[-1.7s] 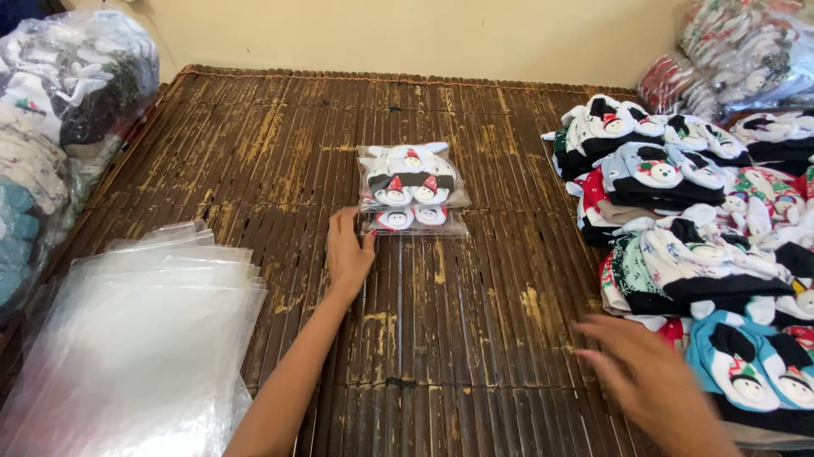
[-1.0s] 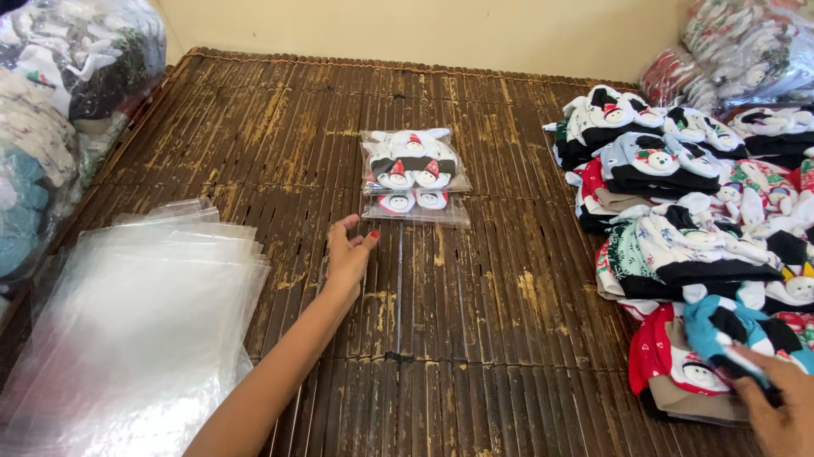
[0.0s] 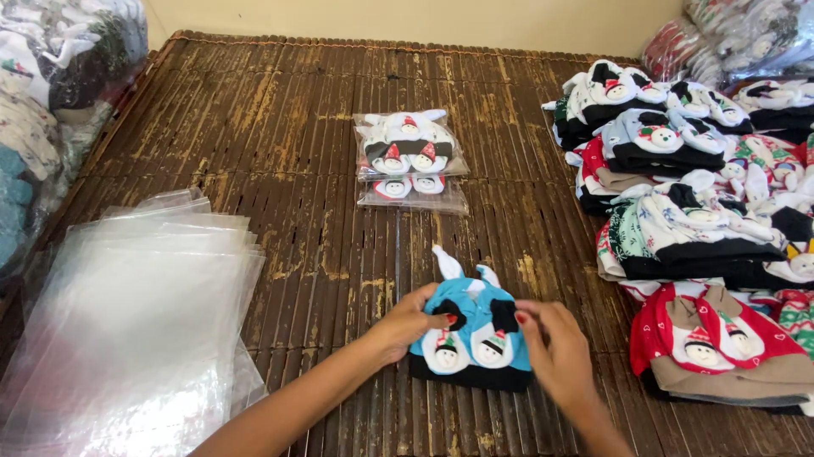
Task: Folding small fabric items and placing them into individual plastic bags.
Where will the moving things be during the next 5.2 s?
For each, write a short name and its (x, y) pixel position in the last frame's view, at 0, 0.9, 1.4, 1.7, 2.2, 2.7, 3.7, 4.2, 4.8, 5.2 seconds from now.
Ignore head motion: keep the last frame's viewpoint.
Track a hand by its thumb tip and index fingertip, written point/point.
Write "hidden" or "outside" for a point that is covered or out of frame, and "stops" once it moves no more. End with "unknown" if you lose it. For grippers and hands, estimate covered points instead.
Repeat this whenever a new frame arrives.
blue and white baby hat with black brim: (471, 330) (431, 303) (435, 303) (438, 305) (438, 306) (438, 303) stops
blue snowman baby bootie: (445, 339) (412, 308) (412, 308) (412, 308) (412, 308) (412, 308) (412, 308) (417, 308) (485, 263) (484, 276)
blue snowman baby bootie: (493, 335) (451, 304) (462, 288) (513, 285) (519, 290) stops
left hand: (453, 320)/(458, 295) (413, 267)/(405, 259) (421, 269)/(413, 262) (422, 267)/(418, 259) (428, 271)/(427, 257) (424, 264)/(420, 258) (415, 263)/(397, 218) (405, 259)/(410, 224) (425, 350)/(430, 325) (421, 329)/(426, 321)
right hand: (522, 317)/(518, 303) (454, 293)/(461, 272) (470, 278)/(473, 274) (513, 274)/(518, 260) (457, 269)/(459, 280) (454, 275)/(466, 267) (423, 307)/(434, 261) (412, 344)/(415, 310) (510, 261)/(499, 261) (508, 264)/(493, 263)

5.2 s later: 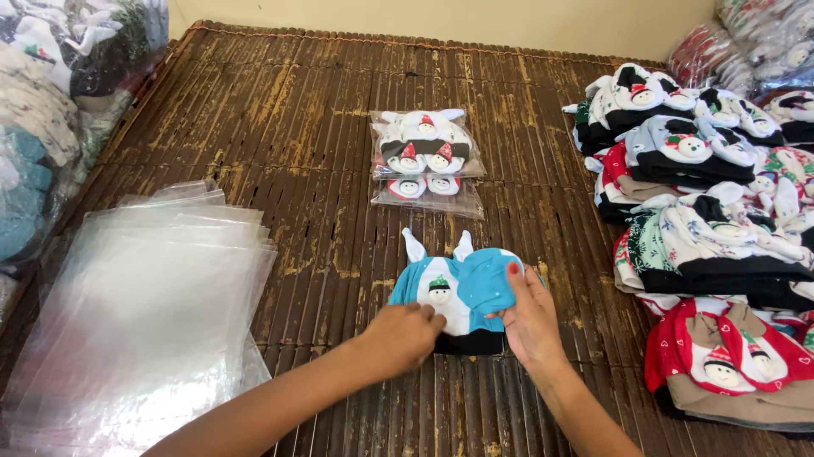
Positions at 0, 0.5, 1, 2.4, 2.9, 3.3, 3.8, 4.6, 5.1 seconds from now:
blue and white baby hat with black brim: (446, 303) (448, 298) (445, 297) (445, 292) (444, 293) (443, 289) (439, 291) (433, 291) (440, 288)
blue snowman baby bootie: (488, 281) (430, 339) (425, 350) (425, 346) (421, 348) (421, 342) (414, 344) (407, 346) (417, 343)
left hand: (422, 332)/(428, 323) (422, 311)/(429, 306) (433, 324)/(439, 312) (430, 308)/(432, 290) (439, 259)/(434, 248) (437, 250)/(428, 242) (432, 252)/(434, 230) (385, 332)/(399, 313) (393, 337)/(401, 333)
right hand: (513, 269)/(498, 267) (434, 366)/(423, 343) (421, 365)/(430, 330) (460, 338)/(460, 324) (444, 337)/(442, 335) (436, 339)/(435, 332) (423, 346)/(432, 339) (416, 358)/(418, 348) (427, 336)/(423, 324)

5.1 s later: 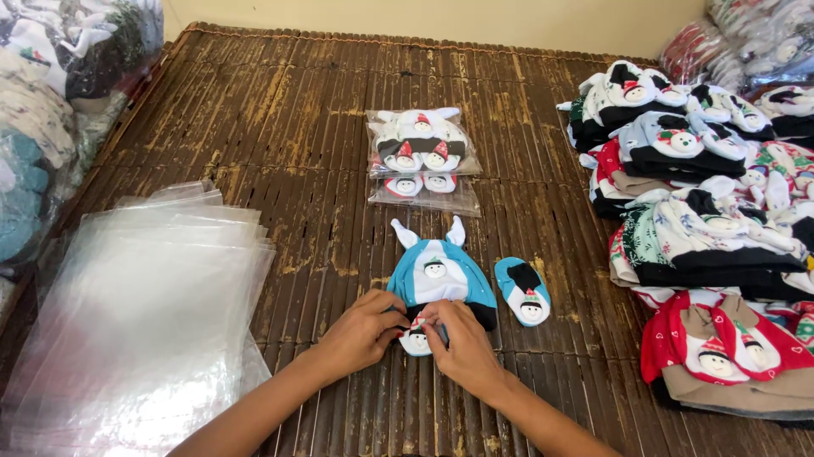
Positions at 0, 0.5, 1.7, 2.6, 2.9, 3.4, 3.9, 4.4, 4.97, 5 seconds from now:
blue snowman baby bootie: (523, 291) (523, 291) (521, 281) (456, 339) (460, 340) (467, 341) (466, 340) (465, 338) (468, 336) (472, 336)
left hand: (394, 332)/(403, 329) (396, 329)/(403, 327) (445, 312)/(456, 307) (455, 302)/(455, 301) (455, 309)/(460, 303) (449, 317)/(454, 313) (453, 322)/(462, 307) (453, 322)/(453, 315) (437, 307)/(447, 308) (436, 306)/(445, 309)
right hand: (428, 331)/(424, 319) (445, 315)/(441, 307) (531, 321)/(518, 289) (461, 355)/(447, 331) (456, 341)/(453, 316) (484, 339)/(479, 332) (470, 339)/(481, 325) (473, 341)/(476, 337) (480, 310)/(480, 311) (483, 304)/(480, 304)

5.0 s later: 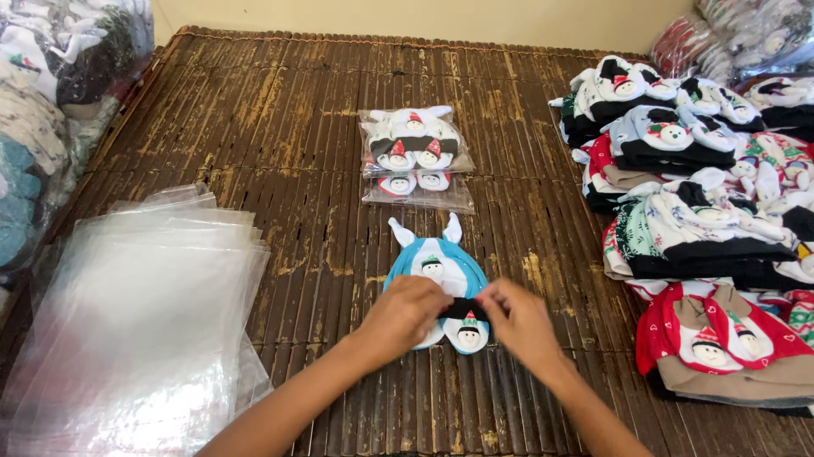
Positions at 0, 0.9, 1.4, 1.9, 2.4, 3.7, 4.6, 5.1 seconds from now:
blue and white baby hat with black brim: (438, 281) (444, 277) (441, 275) (441, 274) (438, 271) stops
blue snowman baby bootie: (427, 338) (427, 338) (427, 338) (427, 338) (427, 338) (415, 320) (425, 315) (427, 322)
left hand: (436, 304)/(445, 306) (461, 327)/(463, 314) (458, 327)/(478, 300) (462, 321)/(481, 298) (416, 292)/(427, 286) (400, 308)/(431, 284) (427, 317)/(441, 300) (443, 314)/(452, 306)
right hand: (483, 302)/(480, 302) (468, 251)/(484, 256) (436, 244)/(439, 239) (455, 235)/(449, 220) (472, 284)/(467, 278) (426, 332)/(428, 329) (482, 316)/(484, 304) (485, 308)/(484, 303)

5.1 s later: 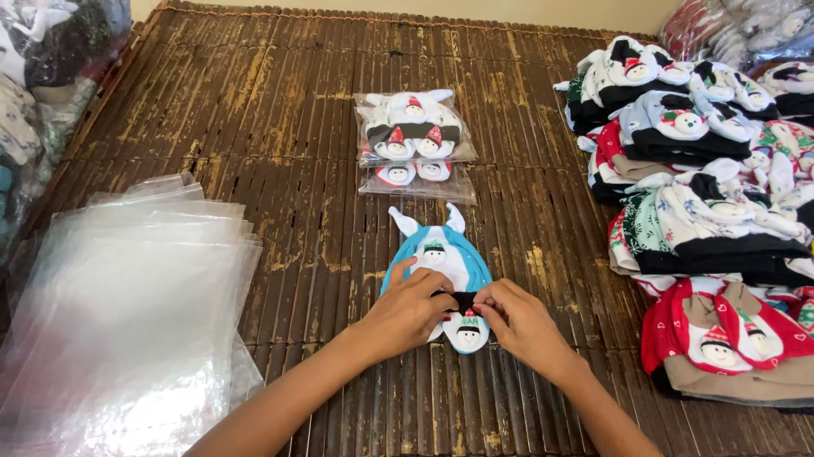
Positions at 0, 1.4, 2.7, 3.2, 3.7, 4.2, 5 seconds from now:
blue and white baby hat with black brim: (438, 269) (433, 275) (433, 275) (437, 274) (432, 274) (457, 319) (463, 322)
blue snowman baby bootie: (431, 333) (431, 333) (431, 333) (431, 333) (427, 319) (500, 354) (522, 369)
clear plastic bag: (128, 328) (141, 306) (418, 227) (407, 228) (401, 220) (402, 234) (403, 236)
left hand: (438, 317)/(447, 309) (236, 260)/(233, 254) (420, 285)/(428, 276) (419, 270)/(425, 269) (413, 261)/(405, 278) (411, 271)/(423, 255) (425, 271)/(430, 281)
right hand: (481, 311)/(480, 305) (466, 318)/(458, 302) (465, 284)/(487, 283) (443, 291)/(442, 280) (418, 321)/(431, 282) (486, 361)/(474, 324) (483, 364)/(475, 325)

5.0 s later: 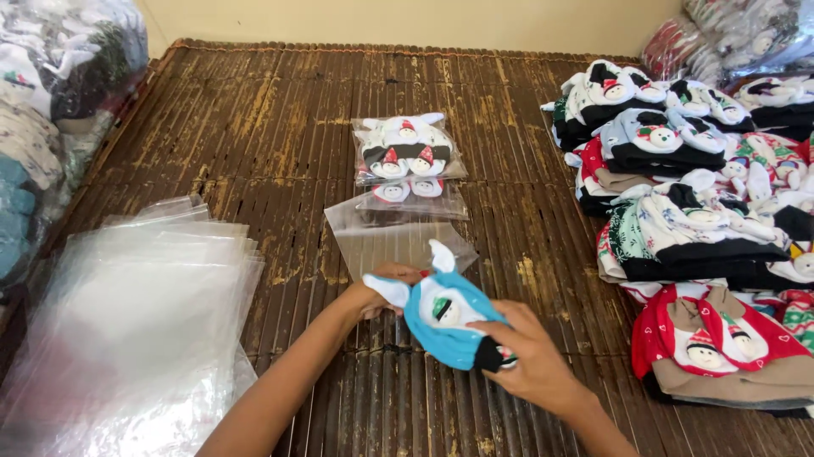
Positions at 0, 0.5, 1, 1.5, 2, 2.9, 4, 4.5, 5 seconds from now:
blue and white baby hat with black brim: (454, 320) (452, 313) (440, 326) (458, 302) (443, 321) (438, 319) (428, 302) stops
blue snowman baby bootie: (505, 357) (487, 341) (486, 347) (501, 329) (479, 354) hidden (430, 366) (440, 364) (440, 367)
blue snowman baby bootie: hidden hidden hidden hidden hidden hidden (463, 358) (474, 358) (485, 358)
clear plastic bag: (398, 244) (382, 229) (377, 224) (359, 245) (359, 241) (395, 246) (405, 246) (404, 248) (394, 242)
left hand: (421, 277)/(427, 287) (423, 278)/(433, 262) (420, 274)/(434, 253) (400, 276)/(419, 260) (406, 283)/(410, 272) (430, 281)/(442, 260) (448, 317)/(458, 279) (444, 303)/(456, 266) (448, 300)/(457, 262)
right hand: (477, 364)/(468, 326) (472, 355)/(473, 319) (471, 358)/(457, 328) (484, 341)/(483, 307) (464, 363)/(464, 328) (457, 343)/(441, 329) (462, 332)/(454, 307) (453, 314)/(459, 287) (451, 300)/(442, 283)

